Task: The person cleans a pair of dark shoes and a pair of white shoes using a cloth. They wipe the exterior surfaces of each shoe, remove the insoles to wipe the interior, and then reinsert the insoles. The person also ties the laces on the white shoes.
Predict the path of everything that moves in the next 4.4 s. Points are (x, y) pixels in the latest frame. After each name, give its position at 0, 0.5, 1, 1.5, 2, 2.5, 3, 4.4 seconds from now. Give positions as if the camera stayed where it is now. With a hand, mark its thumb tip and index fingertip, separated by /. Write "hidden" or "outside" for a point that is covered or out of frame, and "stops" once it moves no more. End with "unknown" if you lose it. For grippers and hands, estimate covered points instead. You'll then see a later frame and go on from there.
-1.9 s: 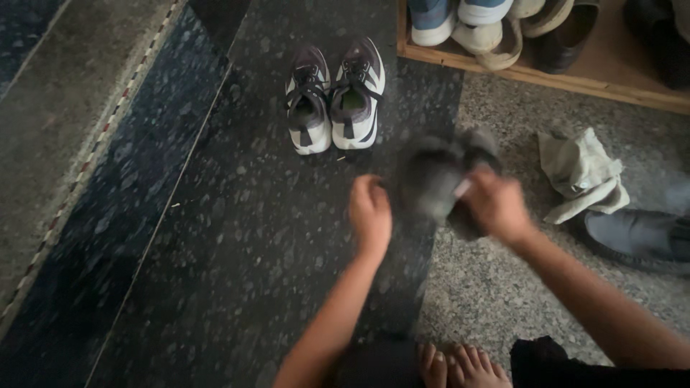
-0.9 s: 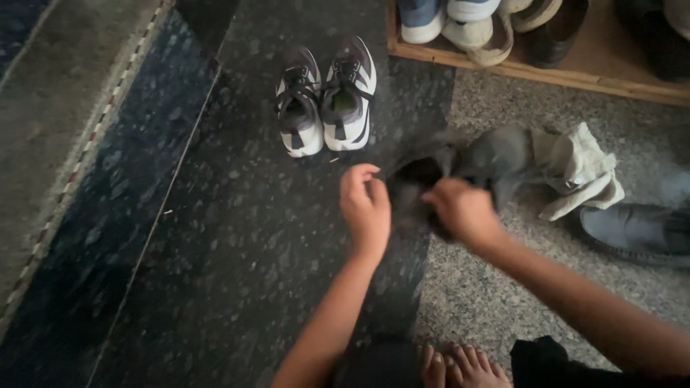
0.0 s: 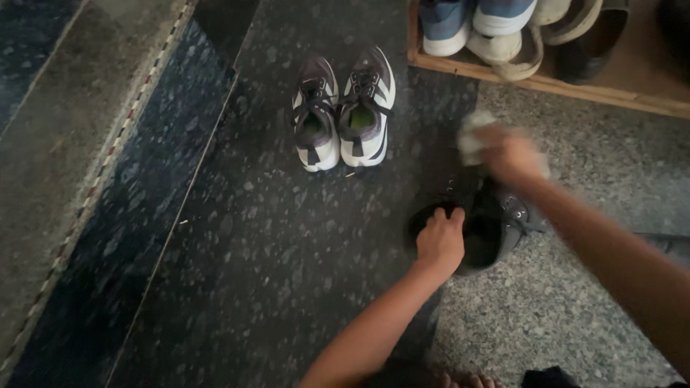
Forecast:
pair of dark grey canvas shoes: (472, 211) (474, 216) (468, 201) (473, 202) (469, 198) (393, 225) (343, 222) (307, 206)
off-white cleaning cloth: (483, 138) (428, 167) (494, 187) (536, 142) (519, 235) (576, 217) (588, 222) (596, 196)
left hand: (453, 229)/(454, 219) (452, 228)/(448, 204) (449, 226)/(446, 210) (447, 224)/(446, 208) (447, 224)/(444, 205) (371, 249)/(370, 232) (315, 247)/(310, 229) (356, 204)/(340, 176)
right hand: (487, 156)/(479, 137) (456, 180)/(434, 177) (516, 215)/(496, 201) (544, 196)/(548, 152) (522, 269)/(510, 246) (599, 240)/(584, 219) (609, 243)/(597, 221) (539, 133)/(554, 118)

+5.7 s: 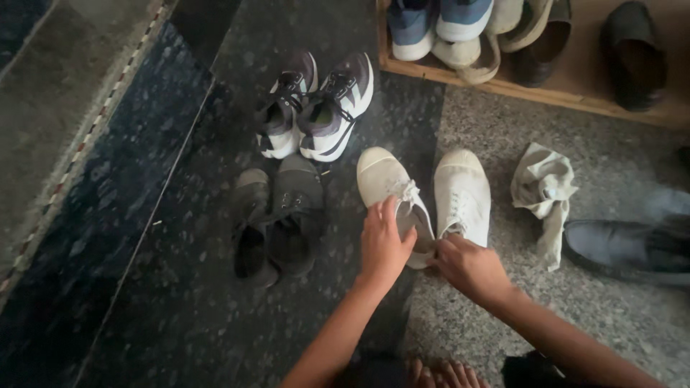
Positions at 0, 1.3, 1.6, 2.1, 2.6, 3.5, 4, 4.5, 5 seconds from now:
white canvas lace-up shoe: (395, 200) (418, 225) (418, 227) (422, 226) (421, 225) (425, 234) (423, 232) (422, 225) (428, 226)
white canvas lace-up shoe: (463, 203) (477, 218) stops
left hand: (413, 229)/(392, 195) (425, 231)/(432, 213) (428, 229)/(432, 213) (429, 224)/(429, 214) (428, 223)/(424, 213) (446, 193)/(448, 202) (375, 186)/(354, 155) (419, 241)/(415, 202) (428, 221)/(413, 207)
right hand: (439, 264)/(443, 247) (451, 221)/(447, 228) (566, 153)/(548, 158) (468, 211)/(461, 202) (485, 174)/(477, 189) (442, 222)/(447, 208) (480, 187)/(495, 164) (435, 237)/(428, 211) (441, 232)/(433, 223)

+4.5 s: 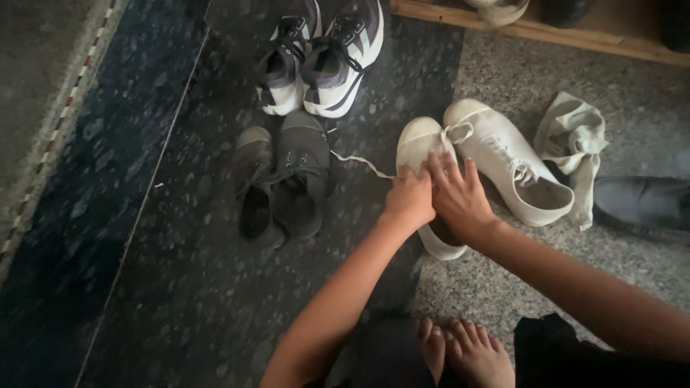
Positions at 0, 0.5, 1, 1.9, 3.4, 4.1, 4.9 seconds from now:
white canvas lace-up shoe: (430, 185) (437, 187) (444, 193) (444, 181) (447, 183) (454, 188) (454, 174)
left hand: (427, 203)/(424, 162) (437, 182)/(422, 167) (432, 199)/(424, 175) (451, 191)/(438, 190) (460, 194)/(438, 187) (475, 248)/(440, 189) (434, 202)/(427, 165)
right hand: (444, 199)/(437, 171) (451, 192)/(443, 183) (461, 179)/(451, 170) (455, 350)/(452, 331) stops

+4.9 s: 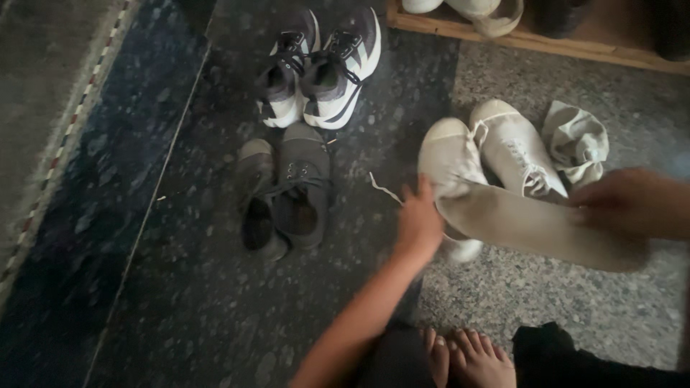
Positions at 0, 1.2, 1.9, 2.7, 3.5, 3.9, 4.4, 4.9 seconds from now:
white canvas lace-up shoe: (451, 181) (401, 168) stops
white canvas lace-up shoe: (517, 156) (519, 164) (527, 145) (471, 145) (465, 149) stops
white insole: (544, 226) (620, 110) stops
left hand: (431, 209)/(423, 173) (468, 202)/(467, 176) (485, 217)/(487, 194) (473, 177)/(478, 145) (481, 196)/(473, 156) (481, 199)/(472, 159) (479, 198)/(472, 157) (477, 195)/(480, 169)

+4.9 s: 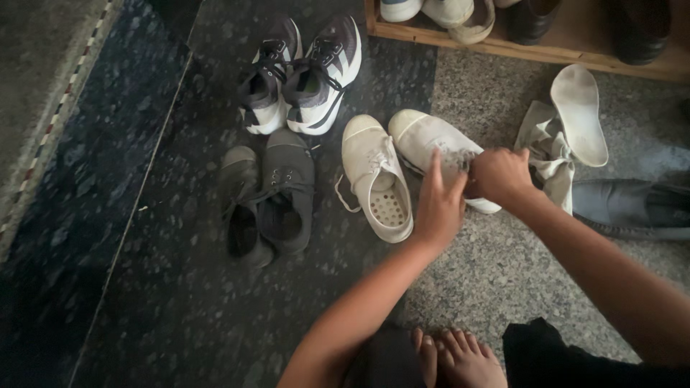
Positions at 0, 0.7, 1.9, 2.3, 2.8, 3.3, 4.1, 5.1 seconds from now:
white canvas lace-up shoe: (443, 154) (440, 160) (435, 165) (431, 159) (472, 168) (496, 169) (473, 158) (481, 169)
white insole: hidden hidden (625, 95) (616, 125) (624, 136) stops
left hand: (461, 196)/(463, 169) (469, 193)/(447, 185) (436, 163)/(431, 184) (433, 166)/(432, 174) (429, 192)/(429, 197) (448, 179)/(457, 181) (400, 155)/(405, 152) (412, 161)/(418, 159)
right hand: (446, 363)/(444, 340) (448, 361)/(443, 341) (445, 360)/(442, 338) (442, 356)/(439, 335) (445, 359)/(441, 338) (446, 358)/(442, 338) (465, 229)/(429, 191) (463, 218)/(457, 156)

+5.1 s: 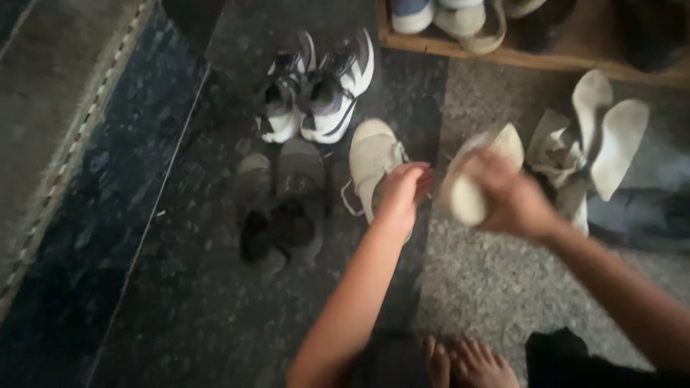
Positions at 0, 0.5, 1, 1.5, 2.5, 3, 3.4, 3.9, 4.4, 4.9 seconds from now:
white canvas lace-up shoe: (482, 172) (524, 147) (509, 165) (506, 171) (472, 188) (499, 157) (491, 159) (483, 194) (473, 194) (474, 190)
left hand: (416, 166)/(421, 164) (428, 161)/(429, 155) (426, 157)/(443, 159) (434, 161)/(446, 163) (410, 155)/(412, 155) (412, 159)/(420, 156) (435, 189)/(431, 156) (455, 205)/(447, 209) (462, 224)/(448, 219) (463, 190)/(467, 171)
right hand: (466, 221)/(458, 160) (565, 180)/(575, 99) (548, 192)/(537, 104) (538, 198)/(529, 111) (459, 244)/(434, 196) (454, 227)/(438, 182) (515, 164)/(518, 113) (517, 169)/(532, 147) (484, 203)/(486, 189) (506, 186)/(505, 164)

